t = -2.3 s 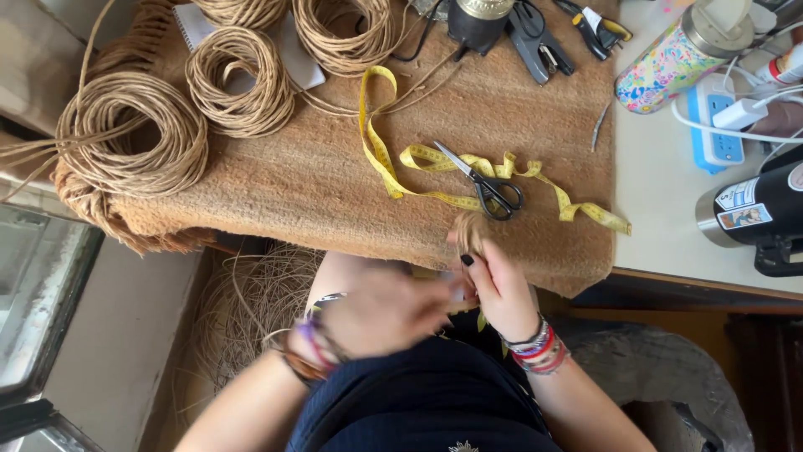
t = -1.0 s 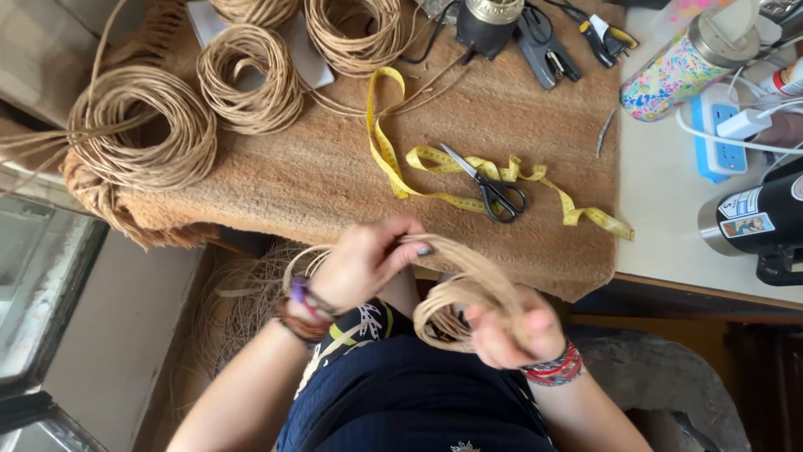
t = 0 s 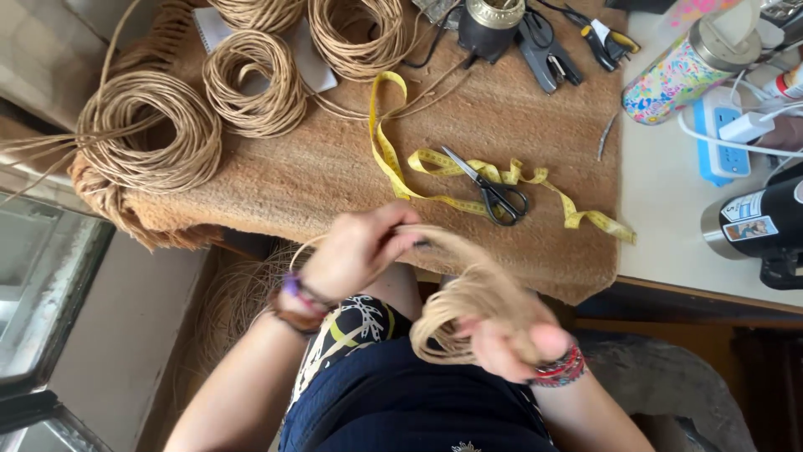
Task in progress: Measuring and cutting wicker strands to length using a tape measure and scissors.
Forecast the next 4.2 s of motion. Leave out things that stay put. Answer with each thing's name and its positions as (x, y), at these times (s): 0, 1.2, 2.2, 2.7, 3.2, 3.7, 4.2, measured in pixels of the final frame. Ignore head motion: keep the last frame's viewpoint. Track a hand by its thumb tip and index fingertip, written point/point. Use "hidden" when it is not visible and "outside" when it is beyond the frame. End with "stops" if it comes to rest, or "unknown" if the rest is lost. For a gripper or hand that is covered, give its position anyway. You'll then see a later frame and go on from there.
coil of tan wicker strands: (474, 305) (537, 228) (524, 257) (514, 284) (490, 300) (446, 301) (541, 239)
left hand: (423, 243)/(425, 234) (463, 314)/(457, 309) (466, 266)/(453, 269) (436, 262)/(434, 265) (435, 236)/(416, 256) (446, 257)/(444, 252) (422, 294)/(420, 286)
right hand: (517, 294)/(459, 292) (532, 270)/(519, 232) (578, 255)/(515, 224) (560, 312)/(501, 280) (477, 317)/(488, 338) (474, 360)/(440, 283) (519, 285)/(507, 244)

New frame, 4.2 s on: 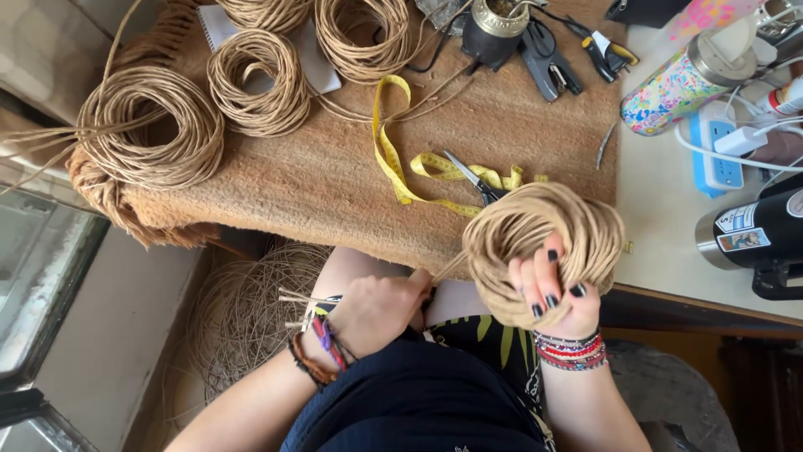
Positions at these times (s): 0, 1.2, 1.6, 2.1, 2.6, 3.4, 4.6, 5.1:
coil of tan wicker strands: (543, 251) (468, 337) (454, 330) (458, 323) (472, 304) (465, 304) (454, 324) (483, 295)
left hand: (423, 303)/(420, 294) (475, 280)/(474, 272) (474, 258)/(471, 252) (463, 257)/(475, 258) (439, 234)/(449, 227) (454, 301)/(475, 238) (470, 259)/(472, 255) (446, 247)/(448, 226)
right hand: (521, 296)/(510, 255) (495, 256)/(459, 299) (471, 321)/(457, 272) (481, 315)/(491, 257) (493, 273)/(486, 259) (476, 296)/(481, 238) (484, 291)/(488, 232) (505, 263)/(503, 249)

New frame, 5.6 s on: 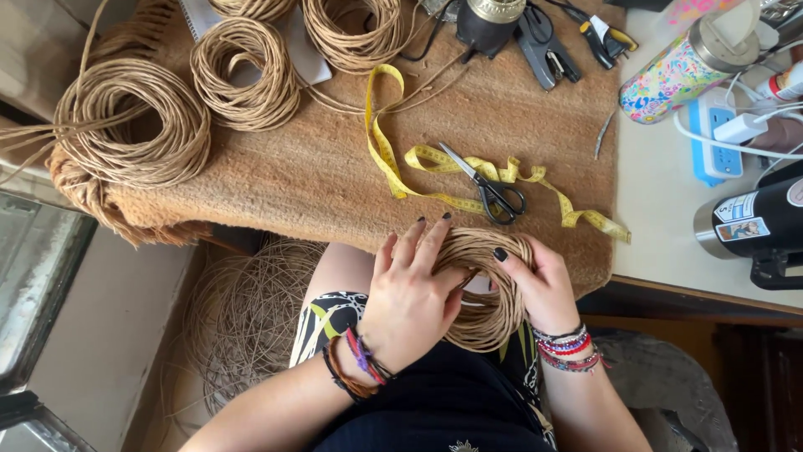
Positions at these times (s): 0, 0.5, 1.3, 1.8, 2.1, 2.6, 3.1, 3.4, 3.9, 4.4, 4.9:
coil of tan wicker strands: (477, 289) (473, 284) (476, 277) (469, 266) (471, 268) (470, 271) (491, 253) (484, 231) (458, 134) (430, 83) (429, 93)
left hand: (457, 294)/(460, 277) (476, 294)/(462, 274) (480, 279)/(468, 273) (459, 262)/(447, 256) (460, 264)/(451, 256) (456, 263)/(452, 259) (423, 255)/(432, 262) (453, 265)/(462, 222) (398, 180)/(383, 128) (420, 163)/(427, 131) (392, 209)/(389, 184)
right hand: (496, 252)/(492, 240) (491, 253)/(490, 246) (525, 256)/(514, 232) (510, 258)/(499, 224) (480, 267)/(505, 223) (473, 274)/(495, 224) (518, 257)/(536, 211) (506, 245)/(523, 212) (485, 149)/(490, 132) (463, 116)/(465, 95) (478, 211)/(478, 185)

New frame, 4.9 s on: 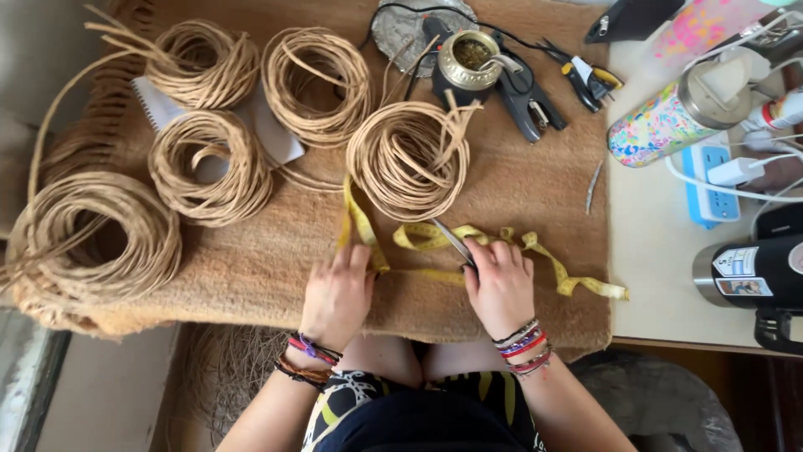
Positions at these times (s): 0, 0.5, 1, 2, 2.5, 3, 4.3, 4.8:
coil of tan wicker strands: (408, 161) (408, 161) (405, 160) (374, 123) (353, 96) (360, 126) stops
yellow tape measure: (439, 251) (433, 267) (433, 259) (433, 259) (433, 259) (432, 253) (475, 268) (475, 268)
black-handled scissors: (464, 254) (477, 267) hidden hidden hidden (458, 256) (522, 222) (522, 222)
loose coil of tan wicker: (317, 87) (317, 87) (317, 87) (299, 55) (281, 24) (277, 32) hidden hidden
left hand: (377, 278)/(371, 252) (422, 290)/(427, 276) (399, 207)/(384, 153) (371, 197)/(356, 114) (357, 180)/(327, 96) (420, 281)/(434, 256) (492, 357)/(508, 344) (542, 408)/(575, 398)
right hand: (468, 270)/(466, 244) (486, 280)/(479, 257) (455, 217)/(447, 183) (396, 212)/(414, 152) (389, 199)/(403, 139) (462, 277)/(457, 228) (541, 327)/(562, 292) (541, 407)/(557, 381)

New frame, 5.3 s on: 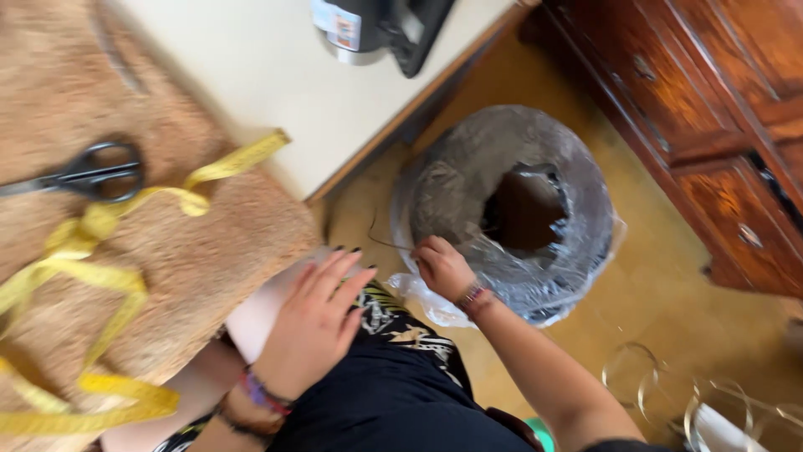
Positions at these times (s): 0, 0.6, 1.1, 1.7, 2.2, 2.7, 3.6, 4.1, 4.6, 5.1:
yellow tape measure: (94, 270) (94, 270) (94, 270) (92, 282) (108, 276) (24, 355) (66, 346) (123, 322) (157, 323) (220, 357)
single long wicker strand: (395, 246) (199, 430) outside outside outside outside outside outside outside outside
left hand: (358, 311)/(372, 272) (256, 390)/(263, 389) (173, 393)/(174, 396) (146, 358)/(128, 337) (129, 364)/(119, 348) (162, 429)/(160, 430) (134, 427)/(142, 419) outside (222, 403)/(195, 388) outside
right hand: (419, 260)/(413, 258) (476, 225)/(467, 232) (342, 310)/(335, 320) (261, 320)/(257, 321) (255, 314)/(249, 319) (190, 380)/(195, 381) (202, 401)/(214, 393) (331, 277)/(333, 287) (273, 354)/(286, 360) (343, 287)/(335, 289)

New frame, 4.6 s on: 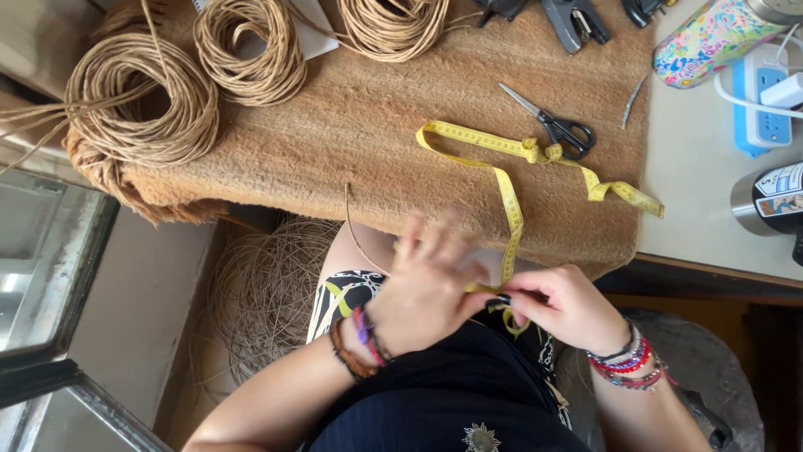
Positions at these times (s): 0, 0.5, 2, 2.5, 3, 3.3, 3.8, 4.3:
yellow tape measure: (512, 213) (503, 266) (507, 299) (518, 303) (508, 323) (460, 298) (457, 288) (470, 304)
single long wicker strand: (383, 271) (465, 285) (451, 319) (480, 306) (452, 298) (455, 307) (451, 282) (492, 314)
left hand: (486, 292)/(480, 267) (368, 259)/(368, 259) (397, 290)/(412, 272) (429, 293)/(428, 293) (348, 260)/(345, 264) (418, 298)/(408, 297) (354, 268)/(349, 267) (469, 306)/(461, 289)
right hand: (508, 299)/(506, 312) (573, 311)/(555, 306) (520, 323)/(517, 336) (546, 317)/(526, 305) (568, 336)/(552, 334) (478, 327)/(461, 254) (557, 306)/(548, 311) (517, 316)/(509, 327)

